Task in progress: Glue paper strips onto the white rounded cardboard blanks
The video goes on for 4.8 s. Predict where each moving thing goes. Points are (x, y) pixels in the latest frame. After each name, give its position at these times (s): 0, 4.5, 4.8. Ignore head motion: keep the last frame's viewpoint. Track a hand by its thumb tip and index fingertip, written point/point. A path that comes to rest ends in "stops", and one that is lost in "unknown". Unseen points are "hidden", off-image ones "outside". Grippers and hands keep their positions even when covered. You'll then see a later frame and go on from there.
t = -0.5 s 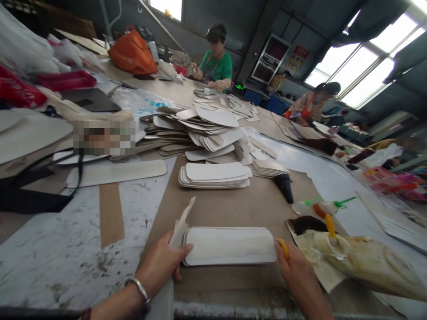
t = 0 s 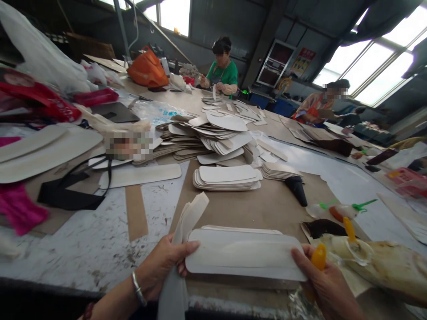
yellow-handled glue brush: (316, 265) (314, 270) (240, 281)
bundle of paper strips: (179, 253) (175, 243) (189, 249)
white rounded cardboard blank: (246, 255) (238, 255) (247, 268)
left hand: (201, 242)/(190, 256) (196, 241)/(185, 259) (211, 257)/(199, 275)
right hand: (292, 248)/(292, 256) (295, 256)/(295, 250) (231, 264)/(221, 250)

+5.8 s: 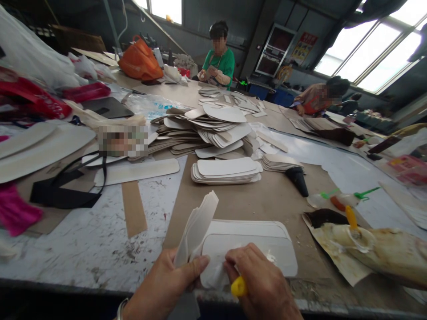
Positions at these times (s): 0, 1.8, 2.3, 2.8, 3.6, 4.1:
yellow-handled glue brush: (243, 284) (328, 271) (312, 272) (308, 248) (287, 233) (256, 241)
bundle of paper strips: (189, 249) (174, 240) hidden hidden (184, 232) (185, 241)
white rounded cardboard blank: (248, 258) (248, 252) (234, 252) (226, 232) (230, 207) (230, 207)
left hand: (212, 258)/(197, 278) (196, 237)/(186, 247) unknown
right hand: (232, 263)/(225, 267) (299, 252)/(299, 267) (289, 253)/(284, 262) (288, 228)/(287, 247) (303, 216)/(276, 224) (244, 231)/(245, 237)

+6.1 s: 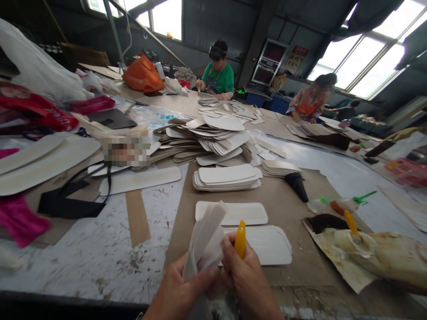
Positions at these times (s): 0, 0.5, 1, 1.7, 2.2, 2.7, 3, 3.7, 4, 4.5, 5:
yellow-handled glue brush: (238, 249) (243, 251) (285, 276) (223, 239) (252, 250) (285, 244) (282, 243) (298, 248) (313, 253) (309, 260) (295, 231)
bundle of paper strips: (199, 258) (194, 253) (175, 259) (188, 249) (190, 249) (192, 248) (193, 246) (193, 249) (188, 255) (178, 256) (181, 227)
white rounded cardboard blank: (255, 246) (255, 246) (255, 246) (255, 246) (255, 246) (244, 228) (242, 230) (244, 235) (244, 239) (239, 250) (234, 221)
thin white paper strip: hidden (220, 236) (266, 289) (243, 259) (233, 253) (237, 253) (235, 253) (240, 250) (243, 249) (240, 257) (234, 227)
left hand: (220, 264)/(216, 273) (216, 253)/(216, 258) (198, 242)/(193, 252) (206, 242)/(202, 249) (209, 240)/(201, 247) (212, 244)/(202, 251) (211, 243)/(202, 253) (211, 244)/(203, 254) (209, 241)/(198, 239) (199, 242)/(183, 261) (201, 215)/(187, 229)
right hand: (224, 235)/(222, 248) (223, 242)/(219, 248) (261, 272)/(268, 292) (218, 240)/(222, 248) (249, 248)/(252, 256) (279, 242)/(284, 250) (279, 242)/(282, 249) (291, 241)/(289, 247) (294, 243)/(293, 246) (284, 248)/(288, 259) (278, 215)/(281, 227)

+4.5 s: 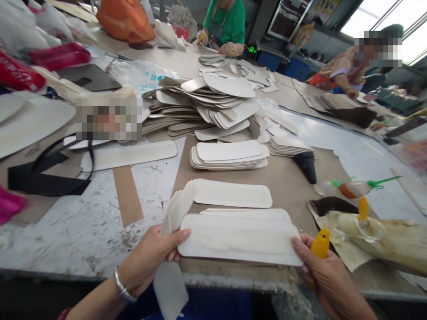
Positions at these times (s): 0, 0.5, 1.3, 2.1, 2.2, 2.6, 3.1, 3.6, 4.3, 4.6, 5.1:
yellow-handled glue brush: (318, 251) (306, 219) (247, 229) (299, 237) (301, 237) (327, 248) (287, 247) (226, 244) (237, 240) (243, 239) (279, 251)
bundle of paper strips: (170, 242) (172, 213) (180, 238) (183, 232) (183, 230) (184, 232) (173, 244) (185, 249) (187, 245) (174, 248) (164, 247)
white rounded cardboard blank: (240, 240) (235, 209) (227, 183) stops
thin white paper strip: (240, 241) (235, 211) (227, 183) stops
thin white paper strip: hidden hidden hidden hidden hidden hidden hidden hidden (216, 214) (209, 229) (246, 255)
left hand: (193, 228)/(176, 246) (197, 199)/(180, 214) (201, 230)/(197, 239) (201, 229)/(193, 246) (201, 229)/(193, 247) (202, 229)/(194, 247) (202, 247)/(191, 240) (213, 264)/(216, 247) (204, 239)/(211, 239) (196, 229)/(202, 225) (191, 221)/(189, 232)
right hand: (290, 237)/(291, 245) (288, 202)/(288, 213) (243, 219)/(240, 224) (285, 227)/(284, 228) (287, 227)/(286, 228) (306, 234)/(306, 233) (267, 235)/(256, 239) (192, 245)/(205, 255) (206, 237)/(215, 245) (219, 228)/(224, 249) (242, 245)/(246, 260)

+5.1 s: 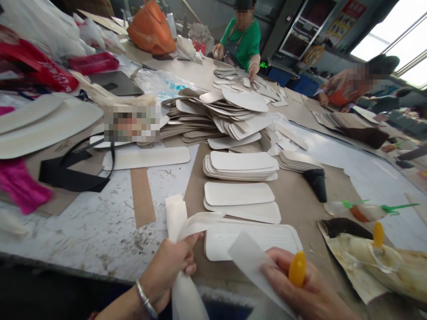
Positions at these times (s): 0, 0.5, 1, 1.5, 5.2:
yellow-handled glue brush: (297, 271) (238, 233) (249, 242) (293, 241) (318, 268)
bundle of paper strips: (179, 253) (190, 248) (192, 249) (194, 241) hidden
white rounded cardboard blank: (252, 242) (252, 242) (252, 242) (256, 245) (238, 250)
thin white paper strip: (262, 271) (247, 267) (248, 259) (246, 247) (237, 250)
left hand: (207, 230)/(201, 240) (211, 223)/(201, 246) (217, 236)/(207, 249) (219, 239)/(207, 255) unknown
right hand: (259, 261)/(261, 276) (232, 238)/(238, 251) (248, 246)/(251, 256) (291, 241)/(291, 246) (293, 249)/(291, 267)

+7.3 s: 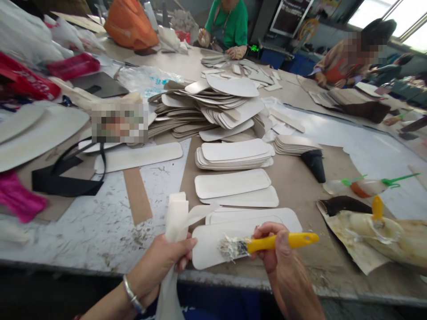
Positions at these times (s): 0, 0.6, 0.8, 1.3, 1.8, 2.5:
yellow-handled glue brush: (270, 244) (267, 253) (284, 251) (281, 264) (255, 277) (300, 252)
bundle of paper strips: (173, 249) (187, 245) (187, 242) (188, 237) (188, 241) (188, 241)
white rounded cardboard blank: (240, 244) (248, 241) (249, 239) (248, 242) (249, 243) (247, 237)
left hand: (203, 237)/(191, 258) (209, 236)/(202, 256) (210, 235)/(203, 257) (213, 236)/(203, 258) (212, 237)/(206, 259) (212, 234)/(205, 253)
right hand: (281, 230)/(258, 232) (259, 241)/(252, 246) (270, 241)/(268, 244) (277, 258)/(272, 250) (246, 270)/(239, 263) (288, 242)/(285, 241)

